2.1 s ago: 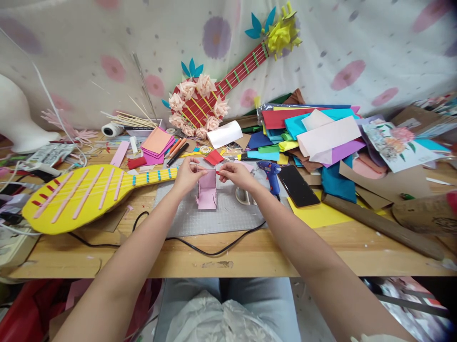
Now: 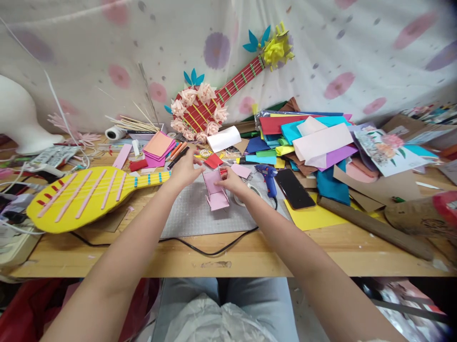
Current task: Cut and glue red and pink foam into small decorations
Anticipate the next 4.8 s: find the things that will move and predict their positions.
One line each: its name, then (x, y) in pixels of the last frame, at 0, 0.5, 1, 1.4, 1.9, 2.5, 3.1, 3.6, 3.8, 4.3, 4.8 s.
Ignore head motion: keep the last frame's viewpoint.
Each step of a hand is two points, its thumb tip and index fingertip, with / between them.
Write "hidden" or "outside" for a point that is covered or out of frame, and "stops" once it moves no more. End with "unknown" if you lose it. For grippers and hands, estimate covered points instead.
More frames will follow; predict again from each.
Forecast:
small pink foam box with open lid: (215, 189) (214, 191) (213, 191) (213, 191) (214, 191) (216, 190) (213, 185) (206, 181) stops
left hand: (204, 168)/(200, 155) (204, 172)/(208, 157) (202, 173)/(208, 157) (195, 152)/(190, 138) (201, 173)/(208, 158) (192, 149)/(188, 144) (191, 169)/(192, 181) (191, 179)/(190, 177) (190, 178)/(188, 175) (188, 179)/(187, 179) (192, 178)/(182, 175)
right hand: (214, 184)/(218, 171) (213, 184)/(216, 170) (212, 185)/(215, 171) (214, 186)/(215, 172) (214, 185)/(214, 171) (214, 184)/(215, 169) (212, 177)/(215, 165) (208, 175)/(202, 158) (222, 169)/(220, 163) (227, 183)/(226, 183) (231, 181)/(228, 177)

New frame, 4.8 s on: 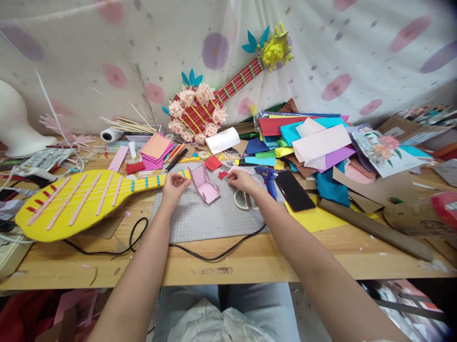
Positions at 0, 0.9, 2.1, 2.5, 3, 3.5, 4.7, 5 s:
small pink foam box with open lid: (206, 185) (207, 185) (200, 178) stops
thin pink foam strip: (231, 171) (229, 173) (215, 178) (212, 179) (211, 180) stops
left hand: (191, 181)/(181, 177) (202, 184)/(205, 165) (206, 181)/(193, 169) stops
right hand: (230, 183)/(227, 179) (233, 173)/(232, 173) (218, 178)/(215, 178) (216, 179)/(213, 180) (215, 179)/(212, 180) (212, 180)/(210, 180) stops

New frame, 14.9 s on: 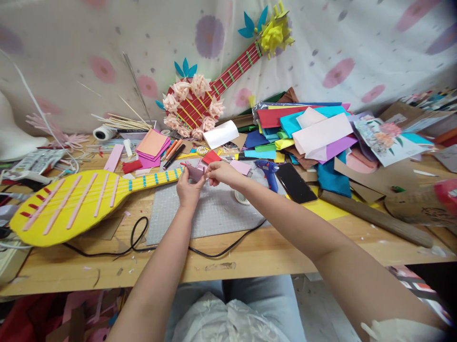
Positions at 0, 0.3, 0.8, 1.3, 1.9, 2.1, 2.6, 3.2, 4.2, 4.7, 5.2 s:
thin pink foam strip: (205, 172) (204, 172) (204, 173) (204, 173) (204, 172) (204, 173) (204, 171) (217, 175) (217, 183) stops
left hand: (203, 176)/(189, 164) (203, 176)/(190, 163) (203, 177)/(190, 164) (203, 175)/(190, 163) (204, 176)/(191, 164) (204, 176)/(191, 164) (206, 176)/(193, 164) (204, 177)/(188, 166) (216, 180)/(216, 182) stops
right hand: (207, 176)/(206, 178) (208, 175)/(206, 177) (206, 176)/(207, 177) (206, 177)/(206, 175) (208, 176)/(208, 179) (205, 177)/(207, 178) (209, 177)/(208, 181) (219, 175)/(216, 177) (220, 183)/(218, 189) stops

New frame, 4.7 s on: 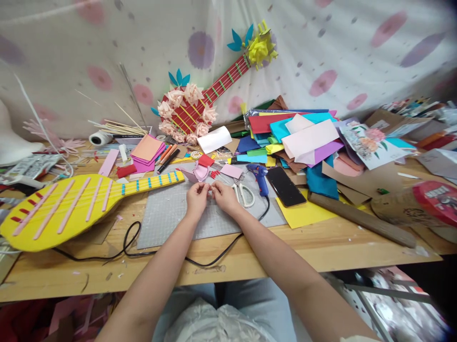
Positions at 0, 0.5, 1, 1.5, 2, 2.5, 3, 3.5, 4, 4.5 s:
thin pink foam strip: (210, 186) (208, 188) (205, 179) (197, 177) stops
left hand: (210, 184)/(209, 186) (210, 183)/(208, 186) (194, 180)/(183, 179) (200, 179)/(184, 171) (200, 179)/(187, 172) (201, 179)/(187, 173) (200, 179)/(187, 172) stops
right hand: (212, 188)/(210, 192) (210, 188)/(209, 192) (206, 179)/(206, 183) (199, 178)/(198, 180) stops

